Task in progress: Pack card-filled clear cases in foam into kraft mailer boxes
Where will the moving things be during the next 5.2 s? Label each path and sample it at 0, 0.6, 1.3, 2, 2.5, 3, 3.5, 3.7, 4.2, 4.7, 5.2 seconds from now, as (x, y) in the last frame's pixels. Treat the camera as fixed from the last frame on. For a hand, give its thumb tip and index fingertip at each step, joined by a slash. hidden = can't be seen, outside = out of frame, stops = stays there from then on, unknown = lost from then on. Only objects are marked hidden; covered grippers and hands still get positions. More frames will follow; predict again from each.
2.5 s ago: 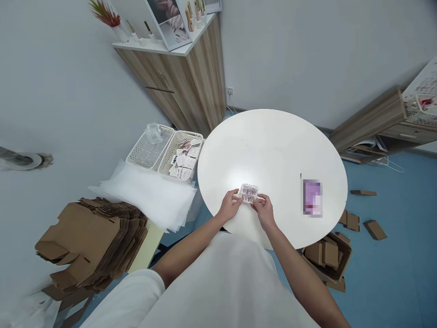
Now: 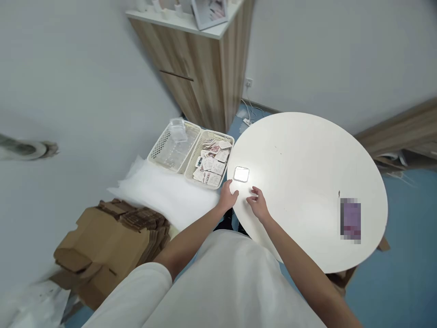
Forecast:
white foam wrapping sheet: (171, 194) (171, 194) (173, 198) (171, 198) (171, 197) (170, 198) (203, 191) (234, 193) (283, 202) (291, 208) (292, 207)
left hand: (236, 191)/(232, 181) (202, 221)/(196, 212) (191, 215)/(186, 207) (186, 211)/(184, 204) (189, 213)/(184, 205) (190, 217)/(183, 205) (198, 208)/(188, 199) (220, 208)/(211, 195) (265, 217)/(263, 204) (273, 220)/(273, 207) (277, 221)/(278, 207)
right hand: (249, 198)/(253, 187) (222, 216)/(218, 210) (195, 208)/(192, 197) (196, 206)/(191, 200) (195, 194)/(194, 190) (191, 194)/(186, 188) (219, 196)/(220, 183) (253, 206)/(256, 193) (306, 224)/(303, 217) (304, 230)/(305, 218) (304, 231)/(306, 220)

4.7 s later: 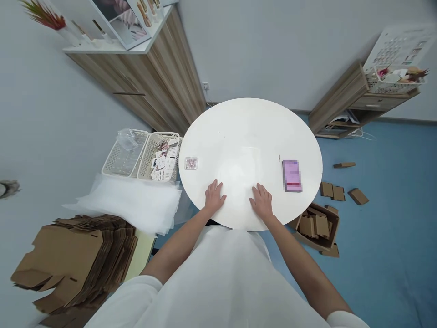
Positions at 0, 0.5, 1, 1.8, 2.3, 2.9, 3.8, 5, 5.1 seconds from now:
small clear case with cards: (191, 163) (191, 163) (191, 163) (206, 168) (239, 189) (239, 194) (239, 194) (241, 199) (240, 200)
left hand: (224, 196)/(223, 185) (228, 197)/(228, 184) (189, 174)/(183, 165) (197, 175)/(198, 167) (229, 198)/(233, 188) (233, 212)/(234, 200) (222, 209)/(227, 210) (230, 209)/(234, 202) (230, 210)/(234, 204)
right hand: (253, 198)/(253, 187) (252, 199)/(254, 189) (209, 176)/(210, 168) (208, 183)/(207, 171) (248, 204)/(244, 192) (245, 214)/(243, 207) (247, 219)/(247, 217) (242, 211)/(241, 204) (241, 213)/(241, 206)

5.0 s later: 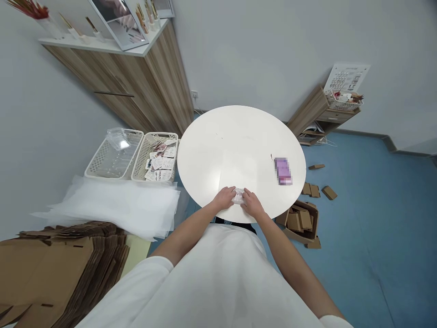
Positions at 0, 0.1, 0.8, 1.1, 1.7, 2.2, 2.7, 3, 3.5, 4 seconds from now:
white foam wrapping sheet: (239, 182) (239, 183) (239, 184) (236, 183) (236, 185) (236, 191) (235, 186) stops
left hand: (233, 204)/(235, 197) (233, 205)/(235, 199) (236, 198)/(234, 197) (233, 192)/(232, 194) (231, 197)/(235, 188) (233, 204)/(236, 195) (225, 186)/(225, 187) (221, 185)/(219, 187) (238, 200)/(240, 187) (239, 205)/(243, 190)
right hand: (243, 205)/(242, 199) (243, 207)/(242, 200) (245, 198)/(244, 199) (245, 191)/(243, 189) (245, 196)/(243, 190) (244, 204)/(242, 197) (247, 184)/(246, 187) (253, 184)/(253, 184) (249, 191)/(256, 186) (249, 190)/(250, 189)

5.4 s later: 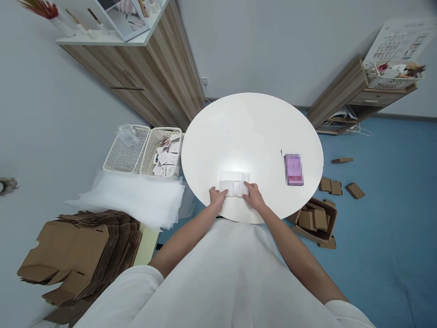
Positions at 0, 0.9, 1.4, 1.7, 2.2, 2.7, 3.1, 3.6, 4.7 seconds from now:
white foam wrapping sheet: (234, 185) (239, 183) (239, 182) (239, 183) (239, 184) (239, 193) (238, 185) (238, 182) (234, 179)
left hand: (227, 189)/(217, 184) (243, 187)/(242, 194) (239, 197)/(241, 194) (237, 198)/(241, 189) (239, 200)/(242, 184) (238, 203)/(241, 194) (235, 190)/(233, 185) (234, 186)/(225, 182) (229, 187)/(227, 183)
right hand: (245, 196)/(245, 182) (240, 198)/(241, 183) (243, 196)/(243, 183) (245, 196)/(242, 183) (243, 202)/(239, 184) (243, 203)/(240, 194) (242, 186)/(242, 187) (242, 184)/(248, 177) (242, 186)/(242, 181)

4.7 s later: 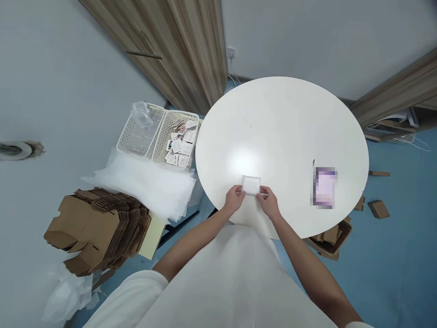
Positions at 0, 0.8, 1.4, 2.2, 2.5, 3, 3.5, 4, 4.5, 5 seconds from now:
white foam wrapping sheet: (251, 185) (212, 149) stops
kraft mailer box blank: (83, 231) (83, 231) (83, 231) (83, 231) (83, 231) (82, 230) (77, 234) (69, 234) (68, 234) (141, 195)
left hand: (243, 193)/(242, 188) (211, 163)/(205, 153) (197, 199)/(197, 191) (122, 238)/(120, 231) (108, 242)/(105, 236) (109, 240)/(110, 233) (100, 239)/(111, 237) (76, 250)/(91, 243) (87, 254)/(94, 244) (127, 223)/(124, 210)
right hand: (258, 195)/(259, 188) (213, 162)/(220, 152) (221, 186)/(221, 180) (146, 216)/(144, 210) (108, 229)/(102, 222) (111, 224)/(110, 211) (100, 218)/(100, 205) (116, 231)/(120, 220) (95, 214)/(101, 204) (179, 202)/(184, 183)

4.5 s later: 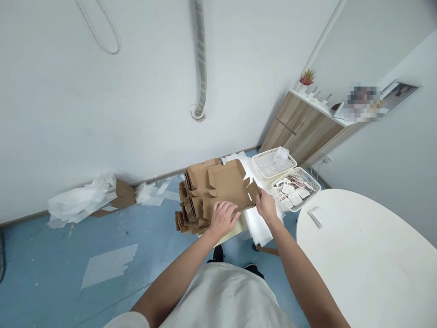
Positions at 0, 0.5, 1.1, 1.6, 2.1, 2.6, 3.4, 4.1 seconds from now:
kraft mailer box blank: (229, 187) (307, 212) (383, 294) (386, 304) (369, 294) (374, 297) (360, 289) (359, 289)
left hand: (238, 213)/(238, 208) (274, 218)/(272, 207) (337, 266)/(340, 260) (350, 290)/(352, 270) (337, 292)/(351, 293) (339, 288)/(364, 288) (326, 272)/(326, 260) (334, 273)/(326, 270)
right hand: (258, 193)/(256, 188) (339, 245)/(337, 232) outside outside (398, 314)/(387, 301) (395, 326)/(396, 313) (353, 320)/(369, 298) (348, 317)/(365, 292)

